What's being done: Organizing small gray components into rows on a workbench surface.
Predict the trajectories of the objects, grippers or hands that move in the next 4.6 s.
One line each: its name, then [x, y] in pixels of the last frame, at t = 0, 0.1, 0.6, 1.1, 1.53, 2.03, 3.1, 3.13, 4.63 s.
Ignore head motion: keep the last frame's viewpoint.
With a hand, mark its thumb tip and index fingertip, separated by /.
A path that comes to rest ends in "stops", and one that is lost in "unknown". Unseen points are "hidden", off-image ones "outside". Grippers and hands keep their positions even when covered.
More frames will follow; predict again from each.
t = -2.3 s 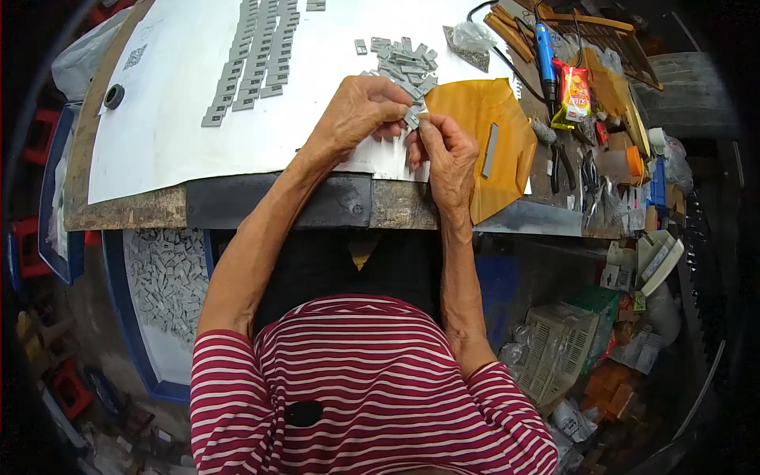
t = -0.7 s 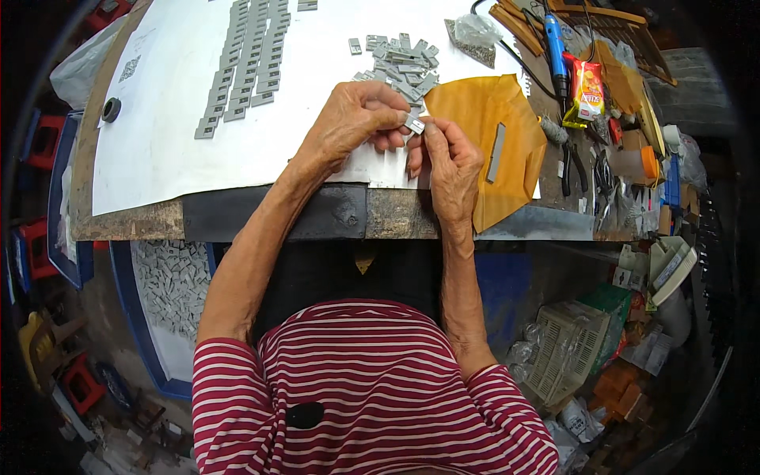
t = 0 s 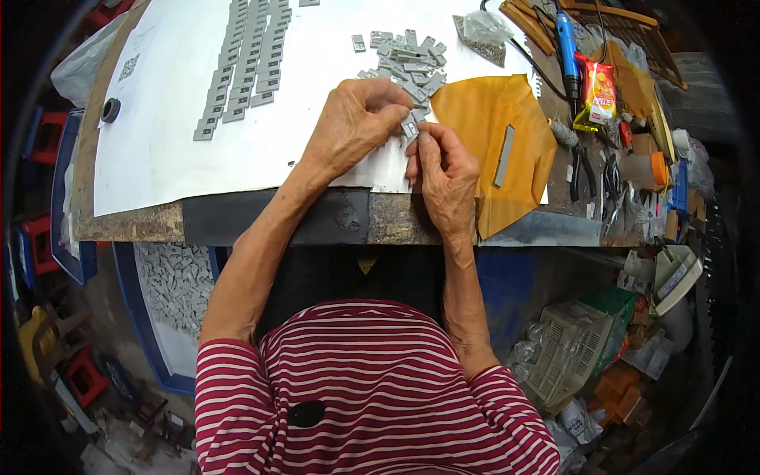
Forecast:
small gray rectangular component: [410, 127] [409, 127] [409, 132] [415, 132] [417, 132] [418, 131] [416, 115] [416, 114] [270, 121]
left hand: [402, 108]/[407, 110] [401, 109]/[405, 110] [399, 113]/[403, 114] [403, 119]/[406, 126] [405, 123]/[408, 127] [407, 123]/[408, 125] [402, 110]/[407, 109] [400, 109]/[406, 109] [263, 125]/[258, 118]
right hand: [421, 136]/[412, 130] [420, 137]/[413, 130] [405, 147]/[414, 132] [413, 145]/[417, 131] [420, 141]/[416, 127] [421, 142]/[417, 124] [438, 140]/[438, 137] [438, 140]/[438, 137] [434, 140]/[431, 133]

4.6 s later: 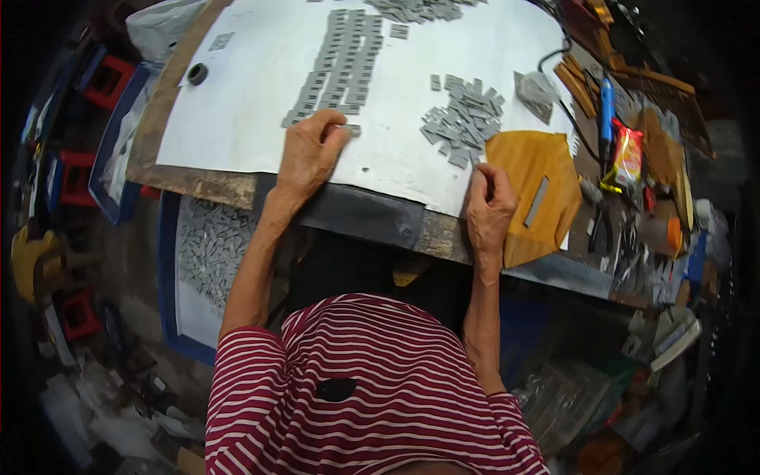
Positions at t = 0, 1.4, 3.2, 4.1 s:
left hand: [344, 131]/[340, 124] [395, 145]/[398, 132] unknown
right hand: [481, 177]/[479, 170] [473, 178]/[485, 173] [555, 184]/[557, 181] [556, 185]/[559, 185]

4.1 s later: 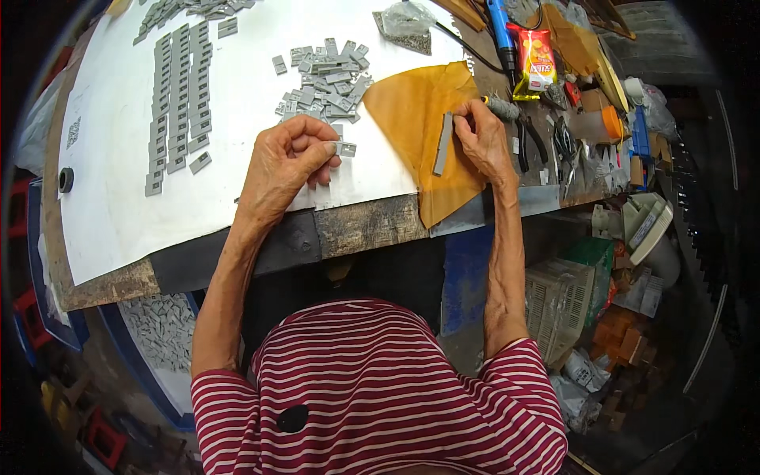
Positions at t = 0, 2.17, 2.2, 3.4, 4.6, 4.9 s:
tiny dark metal insert: hidden [413, 122] [405, 124] [353, 149] hidden hidden
right hand: [462, 117]/[465, 115] [417, 126]/[420, 123] [410, 129]/[413, 126] [362, 152]/[360, 146] stops

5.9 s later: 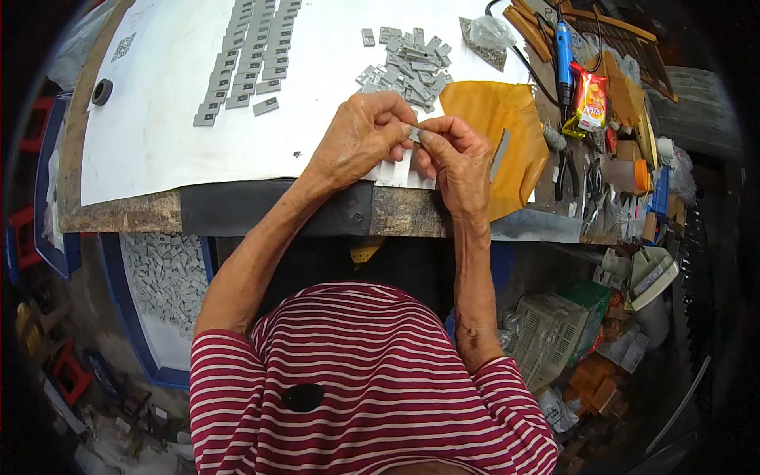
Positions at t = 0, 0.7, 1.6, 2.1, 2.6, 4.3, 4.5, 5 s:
small gray rectangular component: [414, 134] [414, 128] [408, 124] [350, 22] [329, 8] outside stops
small gray rectangular component: [368, 37] [368, 37] [368, 37] [368, 37] [368, 37] [365, 52] [361, 61] [374, 64]
left hand: [406, 128]/[413, 129] [407, 133]/[412, 124] [399, 131]/[402, 114] [345, 30]/[337, 23] [322, 14]/[315, 8] [350, 47]/[355, 41] [344, 61]/[347, 51] [351, 65]/[349, 57]
right hand: [424, 134]/[420, 129] [426, 129]/[423, 126] [425, 124]/[414, 116] [449, 141]/[439, 132] [459, 182]/[452, 168] [651, 437]/[596, 453] [653, 430]/[635, 445] [555, 169]/[551, 160]

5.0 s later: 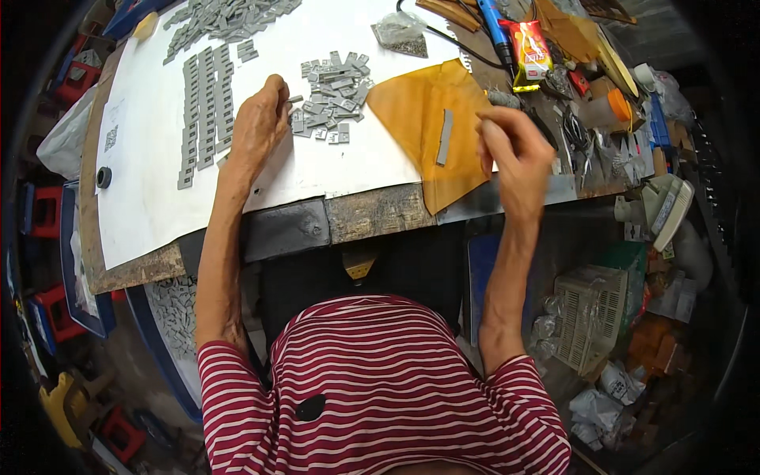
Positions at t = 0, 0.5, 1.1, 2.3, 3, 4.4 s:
small gray rectangular component: [294, 99] [320, 109] [356, 125] stops
left hand: [286, 105]/[281, 99] [331, 117]/[331, 109] [351, 134]/[349, 125] [348, 130]/[350, 125] [348, 131]/[350, 127] [351, 131]/[355, 119]
right hand: [489, 124]/[482, 117] [454, 111]/[455, 107] [458, 111]/[459, 106] [469, 108]/[471, 108] [464, 114]/[463, 109] [379, 126]/[382, 136]

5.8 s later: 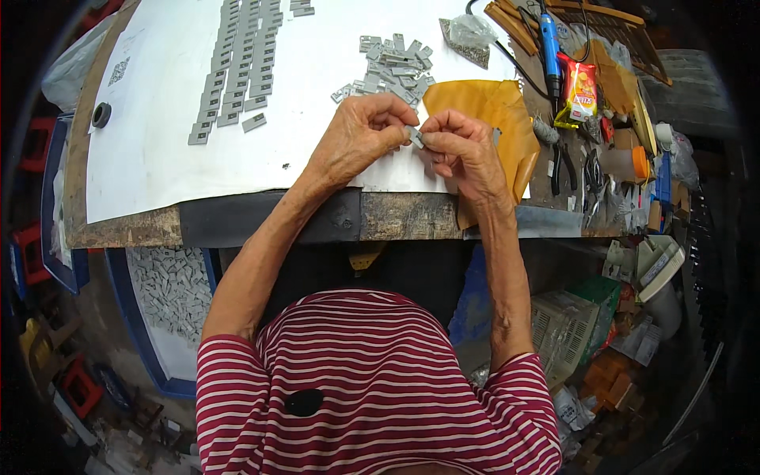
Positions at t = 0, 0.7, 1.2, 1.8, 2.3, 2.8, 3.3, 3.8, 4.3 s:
small gray rectangular component: [416, 137] [417, 139] [421, 136] [426, 136] [404, 101] [333, 32] [307, 24] [307, 23] hidden
left hand: [408, 134]/[414, 126] [413, 139]/[417, 131] [415, 135]/[419, 127] [419, 137]/[418, 129] [391, 101]/[389, 93] [332, 32]/[323, 29] [301, 30]/[296, 26] [301, 29]/[297, 25] [307, 24]/[305, 19]
right hand: [429, 136]/[427, 132] [425, 142]/[427, 138] [435, 134]/[432, 133] [441, 126]/[435, 130] [463, 115]/[450, 115] [504, 161]/[493, 157] [519, 194]/[508, 191] [520, 214]/[511, 209] [516, 221]/[506, 216]

